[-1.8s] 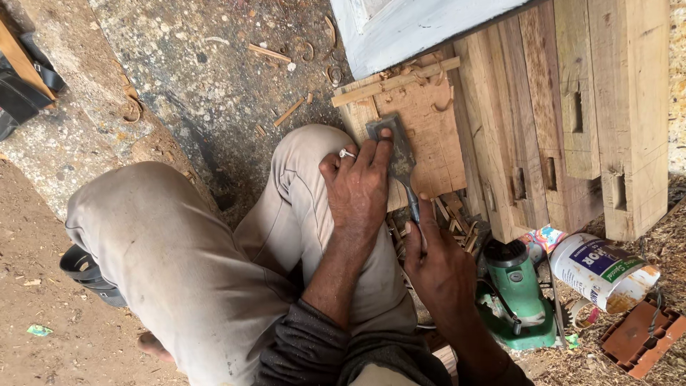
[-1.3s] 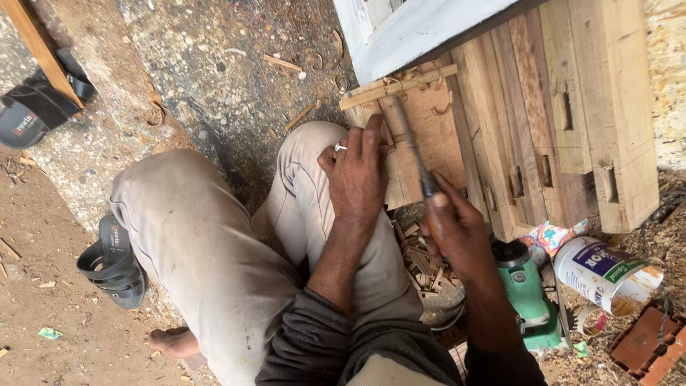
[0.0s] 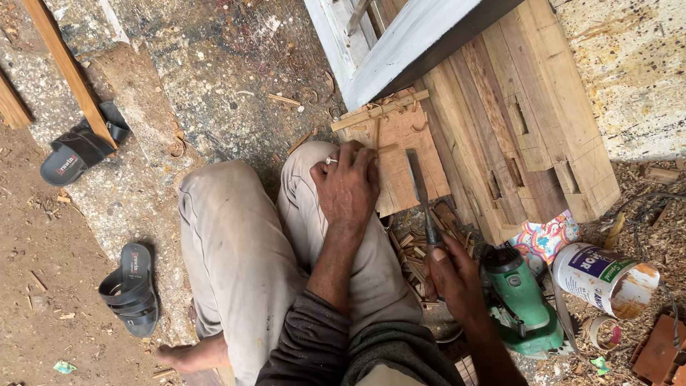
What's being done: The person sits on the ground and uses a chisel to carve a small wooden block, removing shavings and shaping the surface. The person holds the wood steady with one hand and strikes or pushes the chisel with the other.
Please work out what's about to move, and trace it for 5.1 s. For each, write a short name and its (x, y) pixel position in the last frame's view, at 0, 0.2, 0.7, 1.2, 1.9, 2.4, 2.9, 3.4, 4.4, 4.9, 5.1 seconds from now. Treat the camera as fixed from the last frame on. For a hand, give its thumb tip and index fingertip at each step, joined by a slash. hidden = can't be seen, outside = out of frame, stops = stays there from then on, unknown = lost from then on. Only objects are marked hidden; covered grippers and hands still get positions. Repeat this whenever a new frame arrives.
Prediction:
wide wood chisel: (427, 214) (423, 212) (429, 198) (426, 180) (414, 207) (409, 200) (399, 188) (401, 188) (434, 166) (428, 193) (431, 198)
thin wooden peg: (376, 133) (373, 131) (369, 127) (366, 129) (369, 125) (371, 126) (368, 121) (371, 122) (368, 124) stops
left hand: (374, 163)/(370, 154) (363, 163)/(377, 143) (379, 160)/(371, 137) (382, 160)/(369, 139) (362, 158)/(373, 135) (362, 159)/(378, 140) (367, 155)/(377, 138) (363, 164)/(376, 145) (373, 150)/(370, 146) (378, 154)/(369, 155) (378, 155)/(368, 141)
right hand: (437, 251)/(429, 232) (432, 249)/(425, 231) (436, 232)/(438, 211) (435, 211)/(444, 189) (430, 243)/(437, 214) (421, 241)/(426, 210) (401, 222)/(411, 190) (410, 226)/(417, 192) (446, 194)/(445, 177) (439, 226)/(442, 205) (442, 232)/(445, 211)

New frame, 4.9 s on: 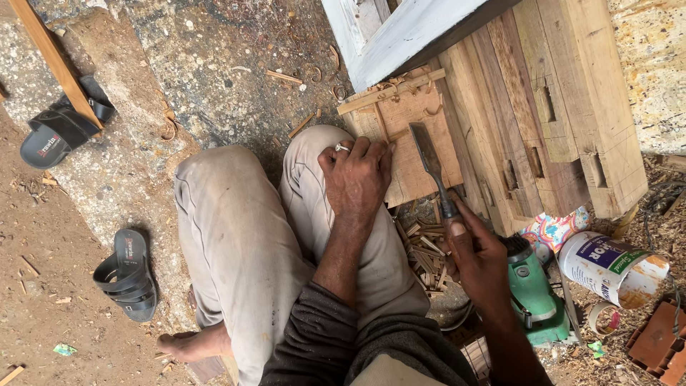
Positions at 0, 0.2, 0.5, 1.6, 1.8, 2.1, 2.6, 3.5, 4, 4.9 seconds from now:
wide wood chisel: (443, 191) (446, 196) (432, 206) (409, 184) (407, 181) (406, 180) (403, 164) (435, 201) (427, 202) (409, 179)
left hand: (391, 148)/(379, 148) (390, 149)/(380, 133) (377, 152)/(381, 122) (372, 152)/(386, 127) (373, 154)/(385, 126) (373, 152)/(385, 125) (372, 151)/(381, 117) (386, 149)/(378, 133) (368, 152)/(379, 121) (375, 152)/(387, 127)
right hand: (455, 228)/(456, 203) (456, 233)/(460, 209) (446, 243)/(454, 216) (412, 218)/(423, 187) (409, 216)/(422, 185) (407, 212)/(420, 183) (411, 195)/(418, 170) (446, 239)/(457, 212) (437, 236)/(445, 209) (411, 210)/(422, 179)

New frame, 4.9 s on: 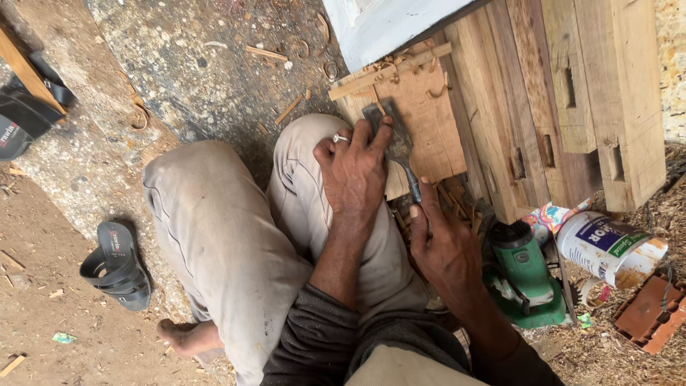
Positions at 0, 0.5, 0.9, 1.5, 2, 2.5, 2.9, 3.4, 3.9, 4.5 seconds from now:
wide wood chisel: (411, 176) (422, 162) (416, 225) (349, 261) (350, 269) (354, 273) (361, 281) (443, 259) (542, 275) (530, 244)
thin wooden peg: (378, 102) (380, 116) (288, 76) (249, 86) (244, 79) (227, 107) (213, 128) (217, 113) stops
left hand: (372, 145)/(386, 117) (384, 141)/(368, 103) (287, 109)/(281, 95) (229, 96)/(218, 86) (225, 63)/(231, 55) (239, 135)/(224, 93) (231, 142)/(270, 97) (347, 114)/(337, 89) (452, 240)/(471, 212) (432, 179)/(457, 162)
right hand: (414, 210)/(426, 175) (443, 190)/(436, 167) (423, 283)/(410, 250) (367, 302)/(359, 267) (368, 306)/(357, 272) (373, 311)/(361, 275) (381, 320)/(368, 283) (444, 304)/(442, 263) (517, 311)/(523, 287) (512, 285)/(515, 261)

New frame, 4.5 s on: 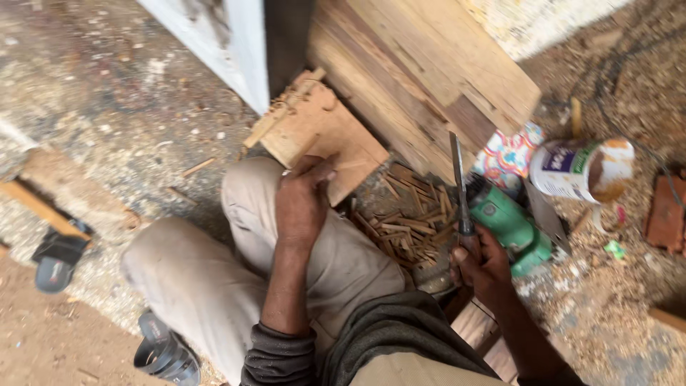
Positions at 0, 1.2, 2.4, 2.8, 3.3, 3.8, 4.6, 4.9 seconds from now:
wide wood chisel: (463, 208) (386, 191) (402, 179) (400, 168) (403, 169) (392, 163) (388, 172) (396, 173)
thin wooden peg: (349, 163) (279, 124) (277, 124) (277, 124) (277, 124) (277, 124) (262, 130) (252, 153)
left hand: (328, 182)/(341, 161) (286, 163)/(274, 138) (339, 251)/(342, 245) (370, 232)/(363, 197) (375, 208)/(361, 198) (343, 200)/(341, 192) (263, 161)/(267, 146) (242, 162)/(243, 149)
right hand: (459, 252)/(459, 228) (390, 232)/(390, 209) (397, 208)/(410, 189) (393, 194)/(407, 176) (388, 188)/(397, 180) (378, 194)/(400, 173) (380, 201)/(396, 181) (391, 211)/(402, 194)

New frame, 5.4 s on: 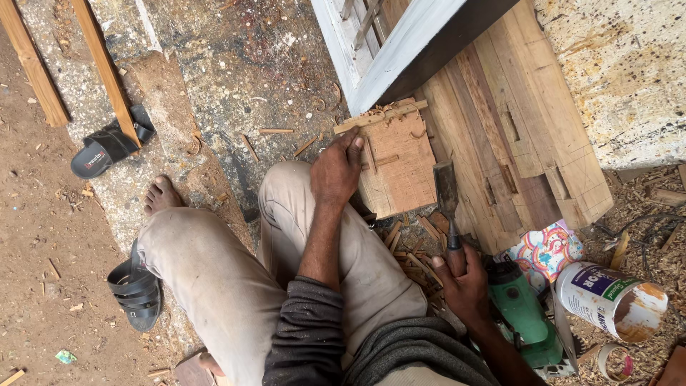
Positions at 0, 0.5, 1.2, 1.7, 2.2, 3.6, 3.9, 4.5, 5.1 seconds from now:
wide wood chisel: (451, 225) (443, 220) (433, 213) (422, 213) (411, 212) (401, 203) (389, 176) (392, 186) (403, 172)
thin wooden peg: (370, 153) (367, 146) (369, 139) (367, 138) (369, 135) (366, 135) (366, 135) (365, 130) (366, 140)
left hand: (361, 141)/(357, 131) (375, 178)/(375, 155) (378, 164)/(374, 159) (373, 165)/(369, 148) (365, 164)/(369, 145) (360, 161)/(371, 150) (363, 157)/(366, 145) (360, 161)/(367, 146) (370, 157)/(353, 132)
right hand: (436, 260)/(451, 244) (430, 255)/(442, 240) (425, 250)/(436, 230) (429, 253)/(437, 222) (429, 248)/(432, 223) (407, 234)/(413, 204) (398, 206)/(404, 175) (400, 216)/(406, 188) (419, 193)/(409, 179)

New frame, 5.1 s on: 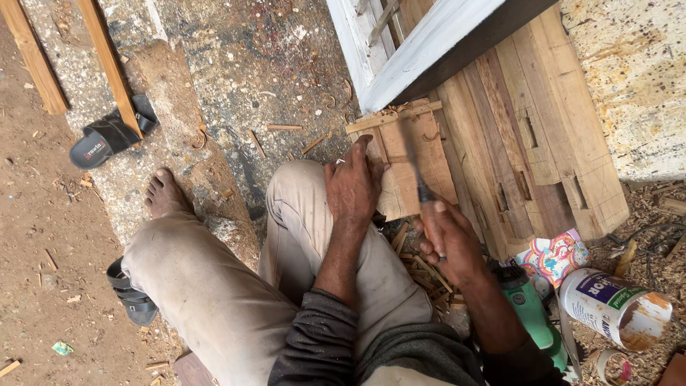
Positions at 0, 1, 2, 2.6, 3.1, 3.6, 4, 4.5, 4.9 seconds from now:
wide wood chisel: (419, 180) (428, 217) (413, 205) (404, 183) (439, 181) (454, 203) (454, 203) (437, 213) (426, 218)
left hand: (385, 163)/(368, 137) (383, 168)/(383, 157) (380, 169)/(387, 161) (379, 170)/(387, 156) (387, 160)/(373, 137) (389, 166)/(381, 164) (389, 167)/(381, 166) (392, 169)/(387, 146) (377, 169)/(385, 147)
right hand: (436, 203)/(424, 187) (441, 247)/(446, 224) (414, 239)/(426, 212) (403, 213)/(418, 188) (456, 200)/(437, 204) (471, 233)/(453, 226) (468, 235)/(455, 219) (448, 246)/(454, 221) (437, 248)/(441, 222)

